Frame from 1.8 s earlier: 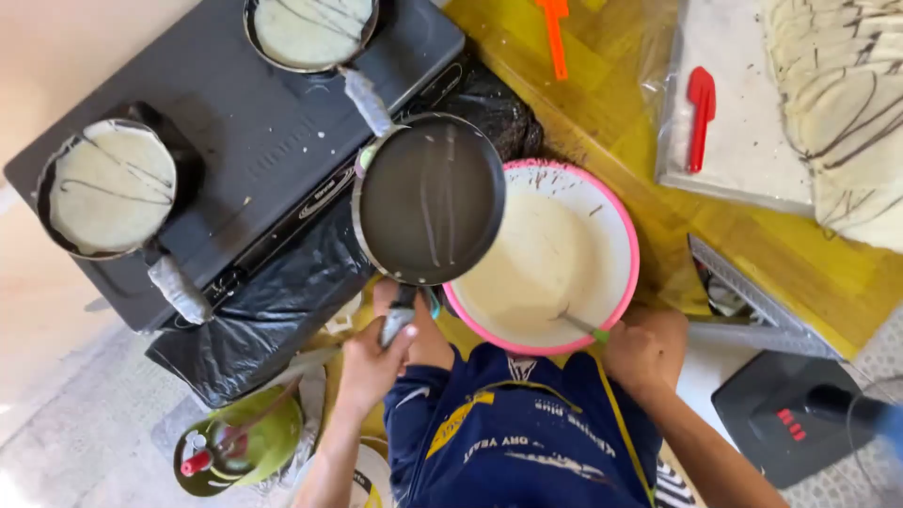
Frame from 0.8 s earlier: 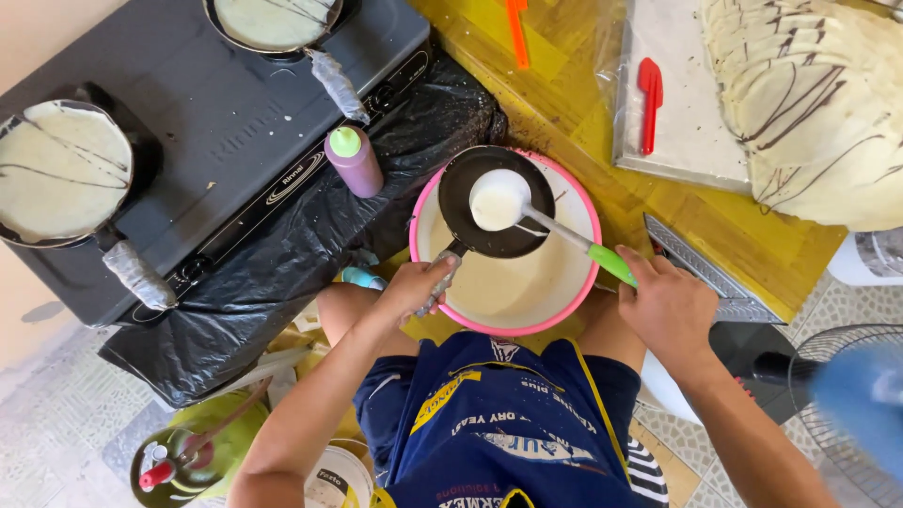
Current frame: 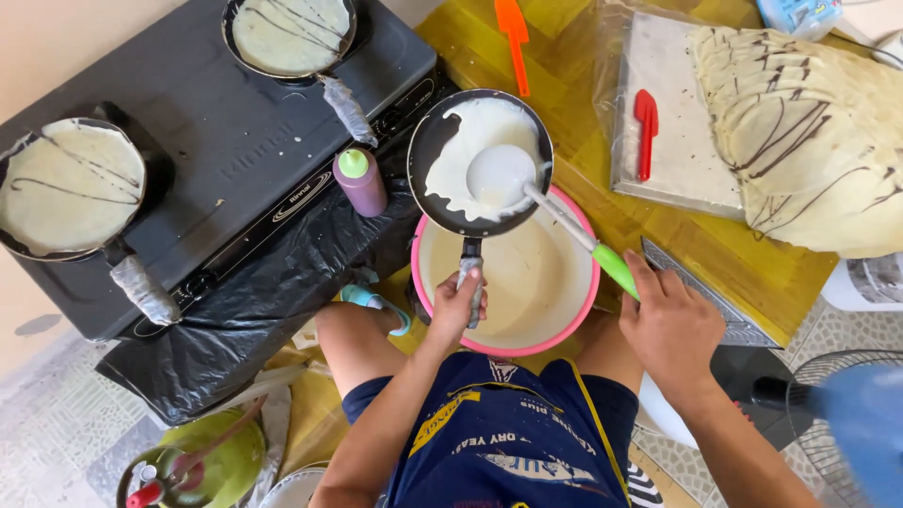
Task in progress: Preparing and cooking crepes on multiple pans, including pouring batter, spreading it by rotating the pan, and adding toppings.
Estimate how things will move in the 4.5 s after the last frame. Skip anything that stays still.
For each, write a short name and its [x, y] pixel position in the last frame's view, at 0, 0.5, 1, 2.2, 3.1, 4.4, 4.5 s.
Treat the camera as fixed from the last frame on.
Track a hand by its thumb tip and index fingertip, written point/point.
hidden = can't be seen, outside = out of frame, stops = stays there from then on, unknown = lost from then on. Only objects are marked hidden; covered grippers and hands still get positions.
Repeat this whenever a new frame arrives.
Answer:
black crepe pan with wrapped handle: [480, 164] [547, 238] [558, 229] [503, 237] [176, 161] hidden hidden
black crepe pan with wrapped handle: [68, 189] [68, 189] [68, 189] [68, 189] [65, 62] [837, 136] [852, 115]
ladle with green handle: [560, 219] [584, 233] [597, 225] [551, 330] [565, 337] stops
left hand: [477, 270]/[483, 284] [509, 281]/[494, 301] [507, 310]/[504, 324] [456, 307]/[436, 304] [214, 245]/[233, 252] unknown
right hand: [639, 290]/[629, 254] [633, 291]/[641, 268] [644, 287]/[658, 261] [542, 346]/[576, 317] [204, 176]/[180, 185] [785, 262]/[840, 226] [792, 247]/[857, 211]

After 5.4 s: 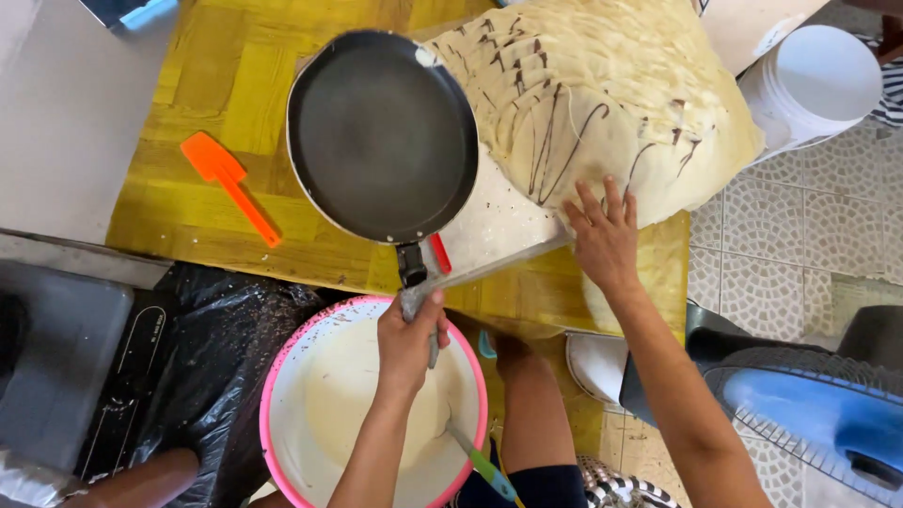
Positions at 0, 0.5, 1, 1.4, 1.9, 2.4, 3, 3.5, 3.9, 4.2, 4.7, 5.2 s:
black crepe pan with wrapped handle: [382, 137] [87, 402] outside [316, 503] [362, 473] outside [259, 433] [615, 506] outside outside [589, 495] [533, 485]
squeeze bottle with green cap: [141, 481] [141, 481] [129, 466] [394, 502] [490, 493] [136, 501] outside stops
red spatula: [440, 254] [440, 254] [440, 254] [440, 254] [440, 254] [440, 254] [406, 207] outside outside outside outside [647, 450]
left hand: [440, 291]/[437, 310] outside outside outside outside outside outside outside outside outside outside outside
right hand: [572, 217]/[567, 203] [437, 345]/[424, 326] outside/[116, 455] outside/[367, 491] outside/[462, 481] outside/[96, 503] [439, 234]/[433, 207] outside outside outside outside [646, 455]/[645, 431]

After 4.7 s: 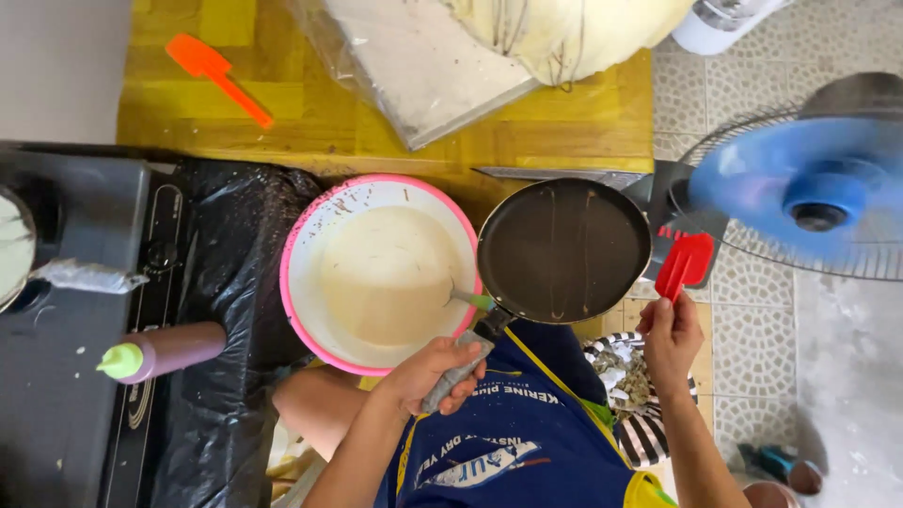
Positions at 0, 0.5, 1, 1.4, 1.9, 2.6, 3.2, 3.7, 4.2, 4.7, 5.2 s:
black crepe pan with wrapped handle: [564, 251] [517, 240] [273, 308] [316, 306] [325, 283] [295, 270] [371, 260] [366, 250] [331, 281] [371, 283] [335, 277]
ladle with green handle: [470, 298] [470, 298] [470, 298] [448, 266] [427, 274] [345, 234] [405, 231] [440, 210] [454, 245] [460, 306] [476, 300]
red spatula: [683, 267] [625, 242] [406, 78] stops
left hand: [481, 344]/[479, 373] [433, 354]/[442, 380] [327, 420]/[329, 438] [345, 403]/[349, 427] [333, 375]/[337, 397] [319, 370]/[350, 375] [363, 326]/[379, 348] [373, 366]/[382, 379] [344, 379]/[328, 399] [358, 377]/[349, 399] [372, 358]/[371, 374]
right hand: [668, 300]/[663, 289] [623, 250]/[623, 237] [413, 163]/[410, 125] [485, 267]/[484, 266] [492, 274]/[478, 255] [435, 255]/[403, 234] [476, 258]/[466, 228] [507, 251]/[505, 221] [498, 265]/[509, 240] [461, 322]/[477, 306] [199, 294]/[183, 260]

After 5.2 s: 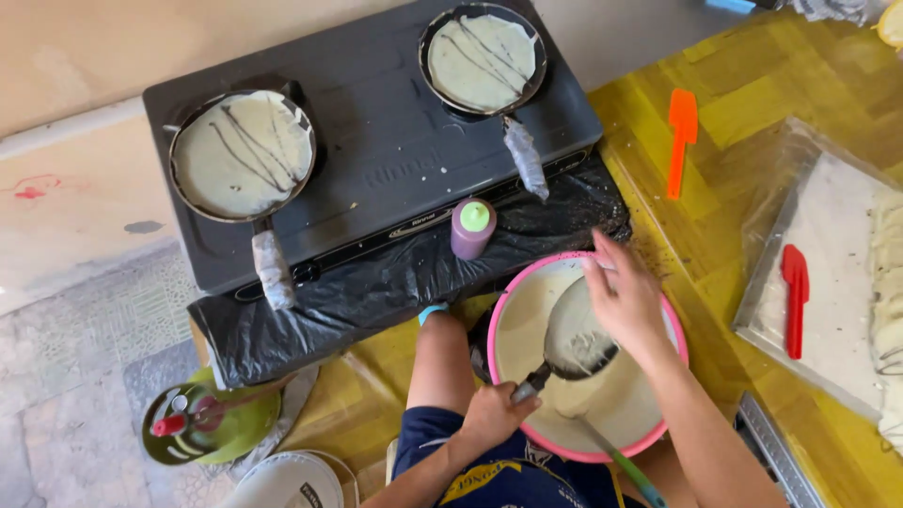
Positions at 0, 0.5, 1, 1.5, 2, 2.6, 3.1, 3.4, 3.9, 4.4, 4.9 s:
black crepe pan with wrapped handle: [583, 326] [545, 109] [501, 63] [491, 93] stops
black crepe pan with wrapped handle: [483, 59] [572, 5] [852, 303] outside outside [309, 219] [432, 296] [604, 386] [641, 390] [293, 260] [566, 343]
squeeze bottle with green cap: [473, 229] [473, 229] [473, 229] [473, 229] [473, 229] [473, 229] [580, 300] [685, 424] outside [479, 247] [475, 246]
left hand: [537, 402]/[514, 404] [551, 202]/[555, 221] [507, 133]/[516, 154] [531, 293]/[555, 323] [680, 370]/[673, 366] [374, 386]/[362, 392] [412, 414]/[404, 451] [530, 450]/[512, 468] [559, 454]/[544, 473] [340, 427]/[356, 430] [495, 434]/[479, 449]
right hand: [586, 263]/[595, 231] [612, 130]/[588, 136] [845, 467]/[796, 417] outside outside [505, 298]/[562, 252] [577, 305]/[594, 272] [668, 441]/[694, 420] outside/[722, 474] [460, 270]/[496, 232] [639, 484]/[638, 487]

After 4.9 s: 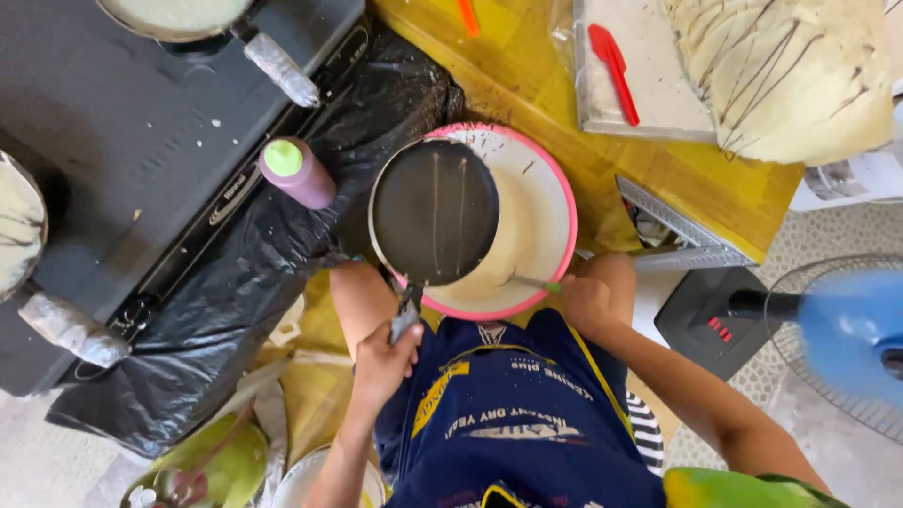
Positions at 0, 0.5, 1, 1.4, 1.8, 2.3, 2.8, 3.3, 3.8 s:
black crepe pan with wrapped handle: [433, 212] [461, 202] [453, 177] [428, 176] [455, 132] [536, 210] [548, 191] [543, 204] [507, 222]
ladle with green handle: [538, 284] [584, 247] [541, 200] [535, 150] [545, 208] [576, 208] [611, 184] [611, 170] [543, 273]
left hand: [416, 327]/[411, 348] [413, 280]/[389, 294] [422, 252]/[423, 277] [406, 266]/[426, 290] [465, 251]/[472, 270] [493, 275]/[478, 295] [498, 294]/[489, 305] [485, 294]/[479, 314] [420, 295]/[409, 292]
right hand: [572, 293]/[574, 296] [659, 265]/[651, 253] [623, 243]/[605, 215] [615, 206]/[601, 177] [636, 257]/[615, 231] [624, 261]/[629, 236] [671, 257]/[676, 223] [649, 241]/[666, 211] [575, 300]/[568, 282]

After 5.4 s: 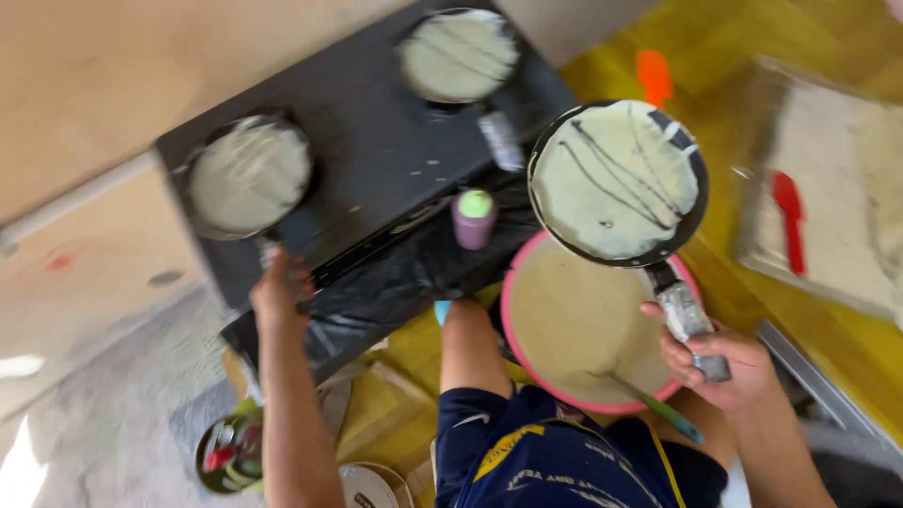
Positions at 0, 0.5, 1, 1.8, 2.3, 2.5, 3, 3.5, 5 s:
black crepe pan with wrapped handle: [618, 183] outside outside [262, 294] [467, 286] [599, 332] [651, 336] [325, 266] [604, 279]
ladle with green handle: [649, 402] [649, 402] [649, 402] [649, 402] [649, 402] [649, 402] [649, 402] hidden [696, 332]
squeeze bottle with green cap: [474, 219] [474, 219] [474, 219] [474, 219] [576, 299] [668, 370] [751, 442] [490, 231] [463, 233]
right hand: [693, 351]/[647, 309] outside outside [472, 265]/[505, 230] [553, 317]/[582, 265] [654, 394]/[663, 344] [719, 439]/[738, 401] [472, 260]/[498, 215] [784, 405]/[764, 372]

